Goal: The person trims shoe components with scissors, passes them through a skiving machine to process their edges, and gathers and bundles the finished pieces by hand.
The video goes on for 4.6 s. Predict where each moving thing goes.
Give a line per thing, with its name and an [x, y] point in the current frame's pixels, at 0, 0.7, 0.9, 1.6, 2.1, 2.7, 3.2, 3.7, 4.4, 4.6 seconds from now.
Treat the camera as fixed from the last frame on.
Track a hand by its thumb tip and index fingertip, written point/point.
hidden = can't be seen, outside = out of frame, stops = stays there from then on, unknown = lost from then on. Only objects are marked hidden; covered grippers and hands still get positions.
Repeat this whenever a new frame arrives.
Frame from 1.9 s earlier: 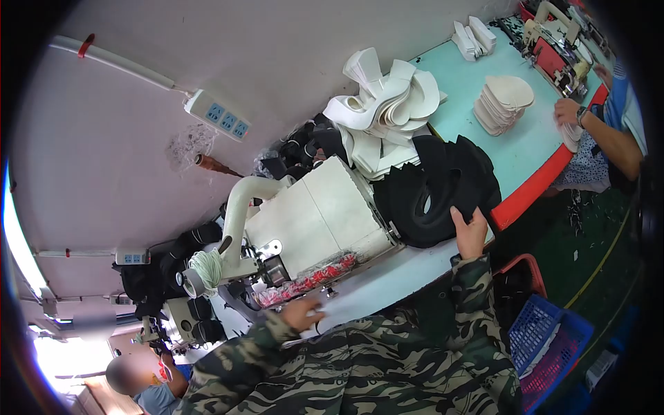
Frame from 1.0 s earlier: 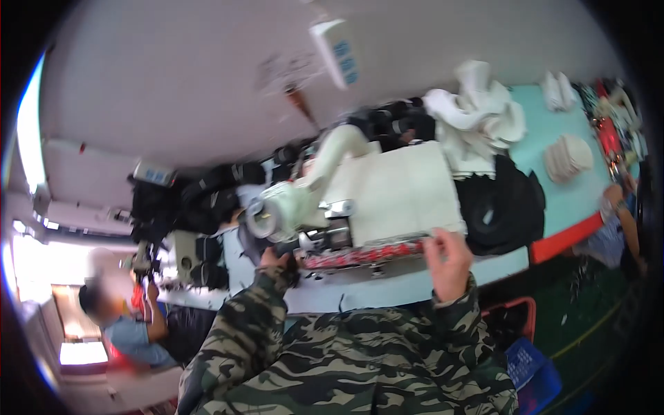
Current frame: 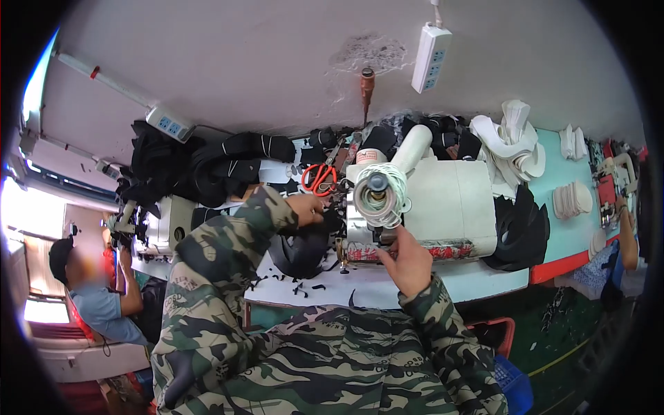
black U-shaped shoe piece: [306, 247] [330, 249] [332, 247] [401, 229] [508, 243] hidden hidden hidden hidden hidden
black U-shaped shoe piece: hidden hidden hidden hidden [348, 252] [384, 225] [412, 218] [502, 239] [524, 235] hidden
black U-shaped shoe piece: hidden hidden hidden hidden hidden hidden hidden [306, 247] [300, 250] [326, 246]
left hand: [327, 228]/[325, 227] [354, 234]/[355, 228] [358, 234]/[360, 226] [375, 235]/[383, 215] [355, 239]/[355, 236] [367, 202]/[369, 192] [380, 245]/[370, 244] [311, 251]/[300, 240] [293, 236]/[290, 233] [320, 231]/[323, 231]
right hand: [383, 253]/[391, 233] [411, 257]/[412, 251] [413, 257]/[414, 250] [425, 216]/[424, 211] [541, 265]/[544, 238] [447, 244]/[457, 235] [425, 214]/[439, 212] [536, 235]/[536, 216] [504, 257]/[504, 241] [471, 279]/[472, 261]

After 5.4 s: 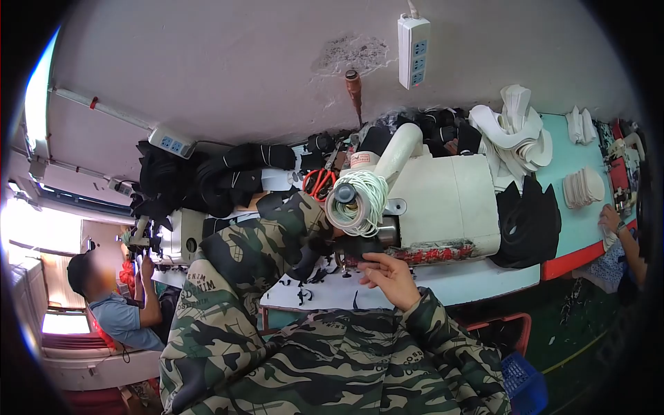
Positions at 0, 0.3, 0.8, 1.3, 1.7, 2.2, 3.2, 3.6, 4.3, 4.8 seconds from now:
black U-shaped shoe piece: [342, 249] [372, 235] [419, 227] [465, 251] [462, 257] [466, 234] [480, 256] [538, 276] hidden hidden
black U-shaped shoe piece: hidden hidden hidden hidden hidden [313, 242] [302, 252] [341, 253] [404, 226] [475, 251]
left hand: [361, 212]/[363, 198] [362, 205]/[363, 193] [375, 252]/[374, 254] [423, 270]/[422, 276] [429, 278]/[425, 276] [357, 266]/[355, 256] [304, 238]/[306, 235] [352, 230]/[352, 226] [366, 219]/[367, 210] [318, 248]/[310, 245]
right hand: [370, 272]/[365, 258] [389, 277]/[382, 267] [407, 271]/[406, 253] [452, 260]/[453, 247] [476, 243]/[471, 237] [489, 243]/[502, 227] [505, 270]/[508, 241] [575, 284]/[587, 259] [405, 241]/[427, 234] [524, 241]/[520, 205]

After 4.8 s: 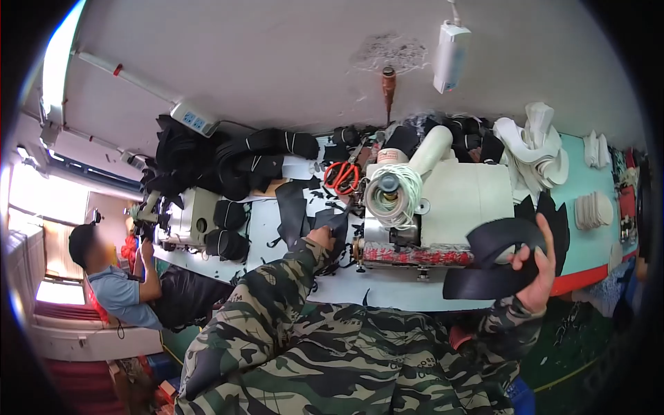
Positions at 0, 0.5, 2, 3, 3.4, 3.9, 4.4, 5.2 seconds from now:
black U-shaped shoe piece: [498, 254] [513, 269] hidden hidden hidden hidden hidden hidden
black U-shaped shoe piece: [332, 233] [344, 254] [436, 238] hidden hidden hidden hidden hidden
black U-shaped shoe piece: hidden hidden [374, 251] [428, 221] [589, 240] [541, 244] hidden hidden
black U-shaped shoe piece: hidden hidden hidden hidden [319, 243] [325, 246] [364, 257] [397, 228]
left hand: [333, 240]/[326, 236] [357, 243]/[357, 251] [374, 248]/[370, 251] [385, 231]/[390, 215] [326, 237]/[312, 227] [324, 233]/[316, 232] [362, 246]/[363, 243] [383, 194]/[386, 188]
right hand: [542, 250]/[540, 216] [536, 266]/[533, 251] [434, 256]/[437, 256] [440, 230]/[451, 228] [610, 225]/[608, 216] [521, 266]/[522, 248] [424, 286]/[423, 263] [429, 261]/[432, 251]

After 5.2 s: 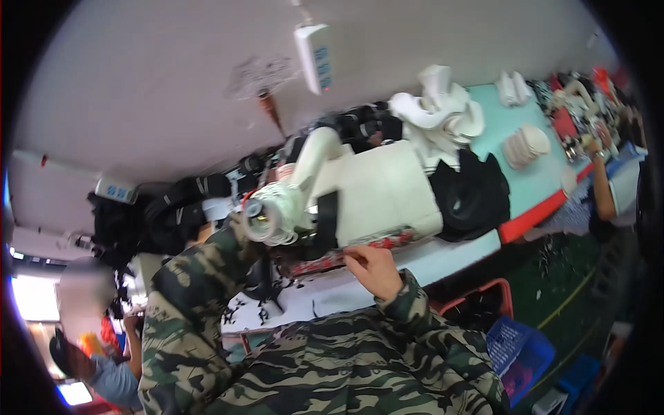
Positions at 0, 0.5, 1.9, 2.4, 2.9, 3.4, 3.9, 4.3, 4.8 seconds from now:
black U-shaped shoe piece: [316, 237] [367, 217] [538, 161] [464, 198] hidden hidden hidden hidden hidden
black U-shaped shoe piece: hidden hidden [250, 273] [280, 268] [315, 245] [327, 231] [506, 163] [474, 197] [531, 166]
left hand: [291, 209]/[294, 203] [260, 243]/[256, 238] [238, 253]/[236, 256] [290, 244]/[289, 242] [299, 216]/[298, 214] [302, 235]/[299, 234] [263, 270]/[254, 267] [267, 275]/[255, 272] [265, 280]/[257, 278]
right hand: [347, 259]/[349, 248] [380, 215]/[375, 206] [546, 159]/[541, 147] [450, 220]/[453, 206] [374, 255]/[375, 243] [338, 221]/[357, 207] [521, 144]/[516, 135] [455, 223]/[450, 212] [549, 153]/[545, 145]

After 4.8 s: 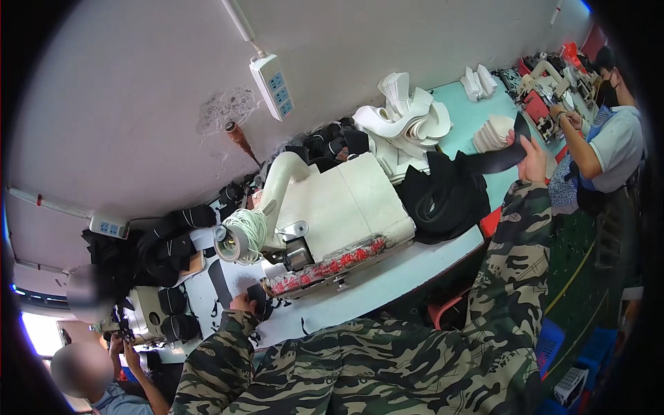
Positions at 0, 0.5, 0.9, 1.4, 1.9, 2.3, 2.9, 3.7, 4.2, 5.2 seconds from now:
stack of black shoe pieces: [444, 199] [444, 199] [444, 199] [444, 199] [444, 199] [444, 199] [444, 199] [446, 194] [441, 228] [358, 336]
black U-shaped shoe piece: [498, 156] [444, 198] hidden hidden hidden hidden hidden hidden hidden hidden
black U-shaped shoe piece: [254, 299] [245, 292] [277, 297] [269, 282] [305, 248] [337, 258] [437, 227] [446, 197] hidden hidden
left hand: [255, 302]/[248, 301] [241, 287]/[242, 289] [280, 287]/[280, 289] [273, 250]/[274, 246] [273, 249]/[273, 246] [301, 265]/[309, 252] [419, 246]/[411, 241] [428, 268]/[414, 259] [445, 242]/[429, 223] [235, 275]/[233, 260]
right hand: [517, 139]/[512, 131] [426, 234]/[421, 222] [298, 305]/[290, 297] [291, 294]/[288, 283] [316, 293]/[312, 282] [353, 257]/[347, 249] [439, 230]/[436, 221] [429, 217]/[438, 204] [435, 224]/[423, 235] [391, 360]/[372, 343]

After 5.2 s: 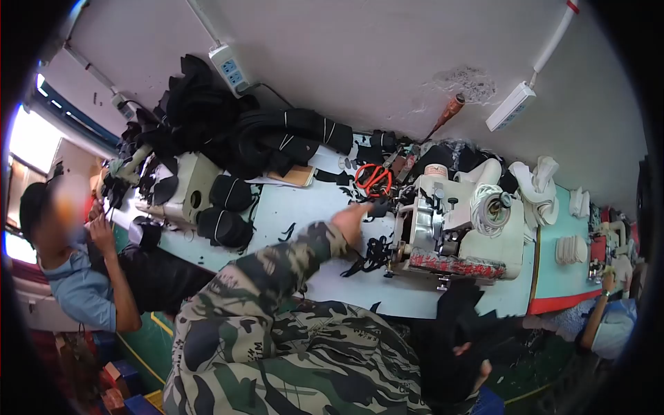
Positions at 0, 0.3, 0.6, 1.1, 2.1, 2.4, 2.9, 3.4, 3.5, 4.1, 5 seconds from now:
stack of black shoe pieces: [456, 337] [421, 359] [418, 363] [420, 363] [422, 345] [419, 341] [422, 342] [424, 342] [423, 341] [425, 339] [430, 347]
red-handled scissors: [377, 176] [377, 176] [380, 172] [382, 181] [378, 175] [351, 193] [355, 195] [367, 181] stops
left hand: [362, 220]/[371, 205] [371, 194]/[371, 189] [387, 187]/[385, 183] [383, 170]/[382, 168] [374, 202]/[379, 198] [352, 205]/[350, 204] [370, 187]/[372, 183] [376, 168]/[374, 166] [370, 173]/[369, 171] [373, 167]/[371, 168] [377, 173]/[380, 169]
right hand: [485, 365]/[469, 347] [405, 392]/[409, 373] [391, 389]/[399, 374] [392, 388]/[401, 371] [403, 371]/[405, 354] [402, 372]/[403, 354] [404, 373]/[405, 355] [405, 371]/[405, 353] [403, 373]/[406, 353] [404, 370]/[406, 350] [422, 381]/[422, 357]

